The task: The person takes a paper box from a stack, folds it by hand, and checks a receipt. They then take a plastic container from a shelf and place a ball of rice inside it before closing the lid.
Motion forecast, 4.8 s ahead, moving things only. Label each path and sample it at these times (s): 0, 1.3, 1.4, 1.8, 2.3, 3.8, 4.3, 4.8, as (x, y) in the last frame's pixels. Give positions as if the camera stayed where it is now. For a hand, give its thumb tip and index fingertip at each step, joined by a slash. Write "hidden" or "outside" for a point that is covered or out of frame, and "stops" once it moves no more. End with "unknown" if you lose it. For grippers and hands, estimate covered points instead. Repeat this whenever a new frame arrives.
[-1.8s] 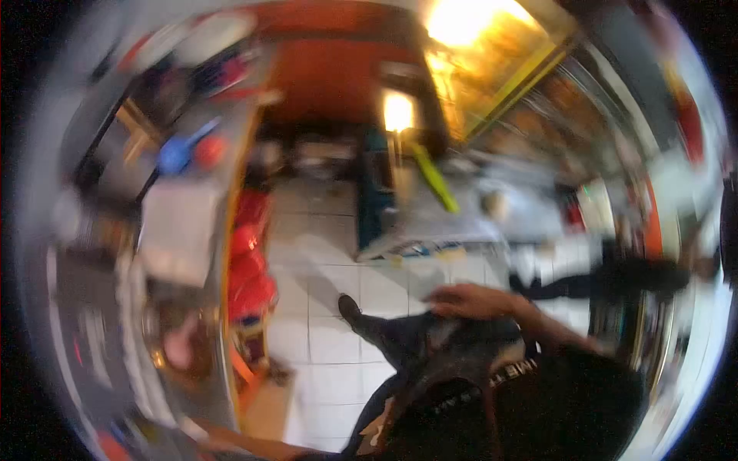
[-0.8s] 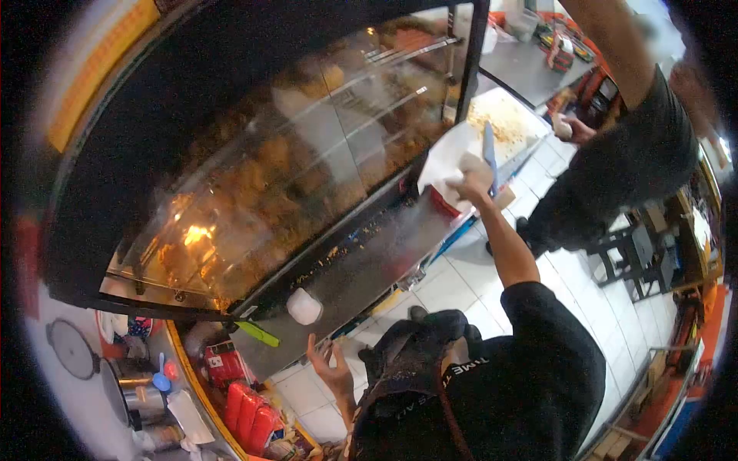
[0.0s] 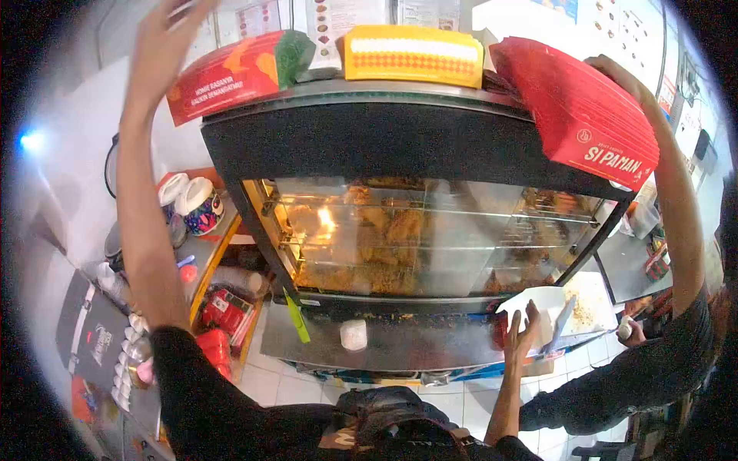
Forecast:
green and orange paper box: (236, 75) (236, 75) (236, 75) (142, 227) (258, 395) (326, 423) (321, 422) (309, 430)
paper-wrapped rice ball: (540, 326) (520, 331) stops

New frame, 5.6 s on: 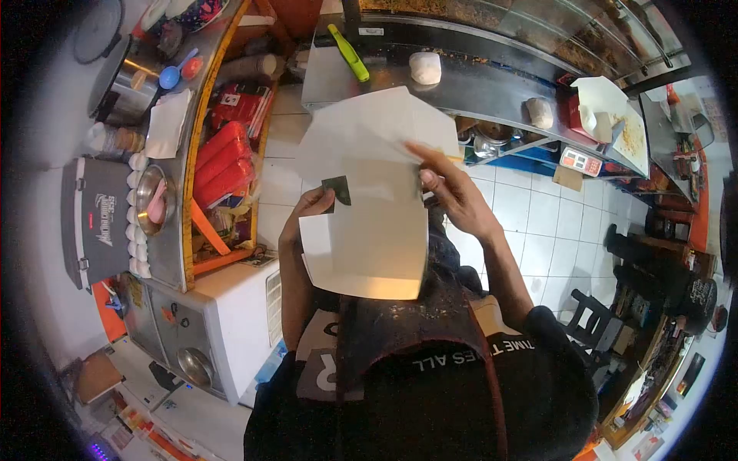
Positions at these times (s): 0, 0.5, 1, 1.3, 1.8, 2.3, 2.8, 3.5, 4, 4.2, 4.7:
green and orange paper box: (371, 196) (408, 184) (408, 201) (401, 214) (393, 214) (402, 178) (423, 205) (432, 200) (450, 174) (448, 136) (486, 88)
left hand: (330, 184)/(347, 189) (387, 238)/(382, 224) (388, 233)/(391, 236) (393, 233)/(396, 238) (389, 227)/(391, 231) (337, 176)/(341, 168) (365, 174)/(377, 159) (394, 178)/(388, 164) (405, 146)/(398, 130) (395, 126)/(393, 124) (451, 108)/(439, 106)
right hand: (421, 173)/(413, 153) (435, 168)/(437, 174) (414, 205)/(421, 195) (415, 218)/(419, 206) (409, 241)/(408, 230) (442, 233)/(434, 219) (419, 166)/(413, 145) (440, 183)/(421, 163) (443, 175)/(424, 140) (558, 121)/(561, 106) (528, 107)/(548, 106)

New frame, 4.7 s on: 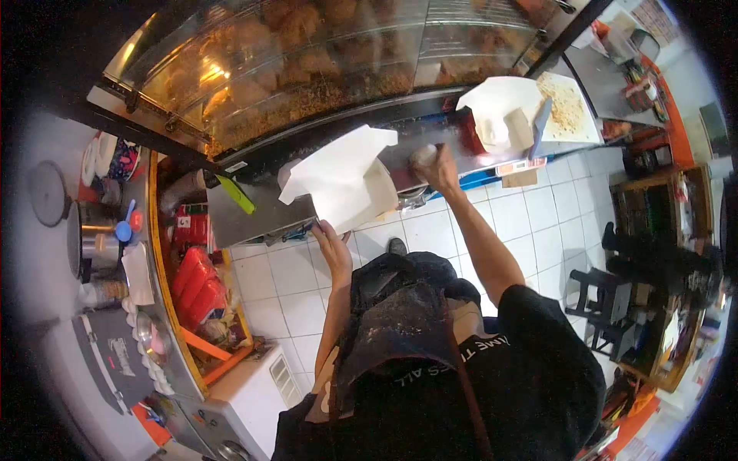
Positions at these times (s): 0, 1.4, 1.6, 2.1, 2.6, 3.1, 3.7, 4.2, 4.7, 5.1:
green and orange paper box: (346, 182) (401, 151) (385, 147) (385, 147) hidden hidden hidden hidden hidden hidden
paper-wrapped rice ball: (424, 159) (383, 164) (383, 164) hidden hidden hidden hidden hidden hidden hidden
left hand: (322, 219)/(319, 212) (380, 176)/(369, 170) (361, 192)/(348, 187) (291, 338)/(281, 343) outside outside outside outside outside outside
right hand: (416, 160)/(442, 142) (465, 133)/(484, 115) (504, 125)/(509, 111) (225, 284)/(208, 261) (130, 435)/(115, 430) unknown

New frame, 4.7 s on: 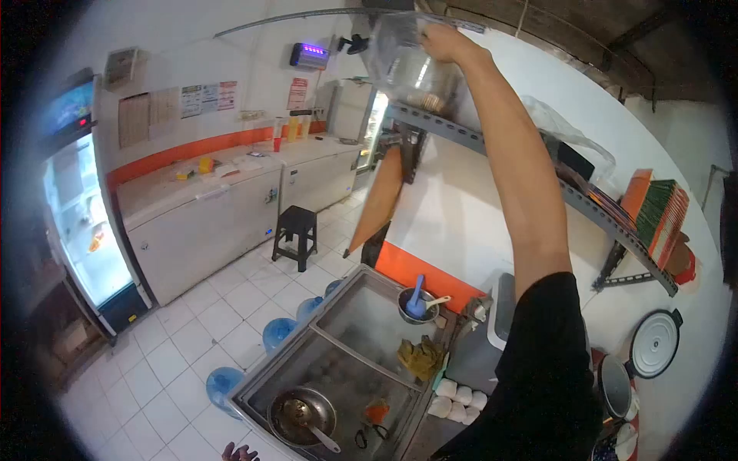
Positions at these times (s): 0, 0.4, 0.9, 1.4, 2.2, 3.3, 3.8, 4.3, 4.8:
clear plastic clamshell container: (417, 75) (430, 75) (428, 75) (440, 73) (443, 74) (439, 73) stops
left hand: (233, 445)/(223, 440) (222, 448)/(213, 443) (367, 145)/(367, 124) (444, 82)/(433, 57) (445, 84)/(435, 64) stops
right hand: (409, 40)/(414, 37) (426, 50)/(433, 47) (431, 50)/(430, 48) (441, 53)/(440, 53) (443, 59)/(439, 53) (444, 56)/(443, 56) (435, 52)/(439, 53) (425, 50)/(436, 56) (431, 57)/(438, 54)

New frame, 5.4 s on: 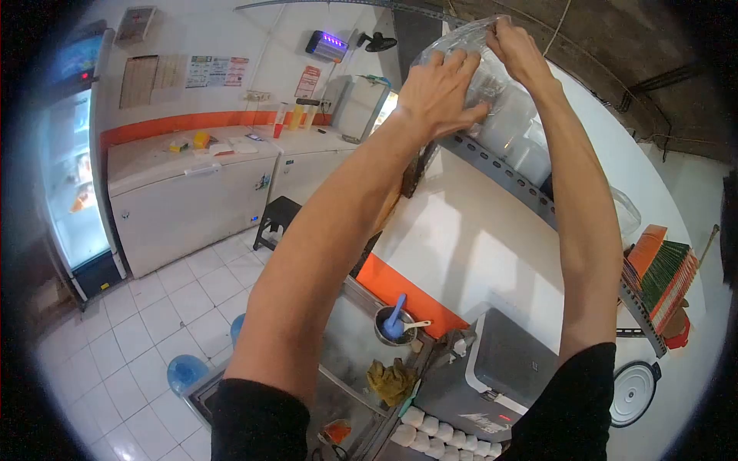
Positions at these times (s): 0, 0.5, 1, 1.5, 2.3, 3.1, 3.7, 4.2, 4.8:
clear plastic clamshell container: (482, 63) (495, 24) (708, 289) outside hidden hidden hidden hidden hidden
clear plastic bag: (461, 55) (468, 55) (547, 179) hidden hidden hidden hidden hidden hidden
left hand: (486, 103)/(467, 62) (489, 114)/(478, 70) (507, 182)/(483, 155) outside unknown
right hand: (487, 31)/(504, 35) outside (688, 330)/(711, 291) unknown

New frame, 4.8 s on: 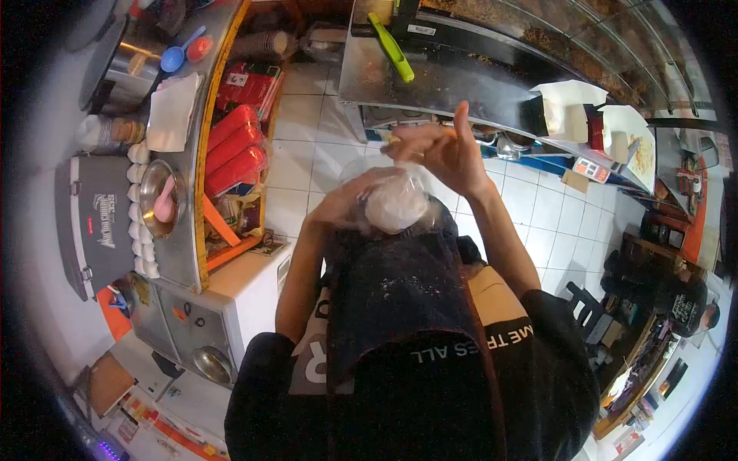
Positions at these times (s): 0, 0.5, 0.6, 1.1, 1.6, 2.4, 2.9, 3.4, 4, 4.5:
clear plastic clamshell container: (390, 202) (381, 202) (380, 201) (372, 182) (398, 214) (544, 293) (561, 286) (558, 277) (580, 282) (623, 281)
paper-wrapped rice ball: (395, 202) (381, 196) (380, 195) (371, 176) (398, 208) (550, 296) (566, 289) (565, 279) (585, 281) (624, 282)
left hand: (385, 215)/(398, 174) (317, 195)/(374, 165) (310, 207)/(372, 161) (360, 184)/(359, 145) (387, 220)/(397, 171) (558, 284)/(548, 261) (543, 292)/(538, 287) (544, 272)/(540, 272) (570, 313)/(598, 229) (618, 298)/(629, 217)
right hand: (466, 102)/(396, 125) (408, 176)/(403, 155) (407, 181)/(400, 161) (416, 183)/(408, 187) (437, 224)/(427, 229) (559, 308)/(548, 278) (571, 307)/(567, 282) (569, 297)/(565, 274) (596, 297)/(573, 271) (631, 326)/(636, 284)

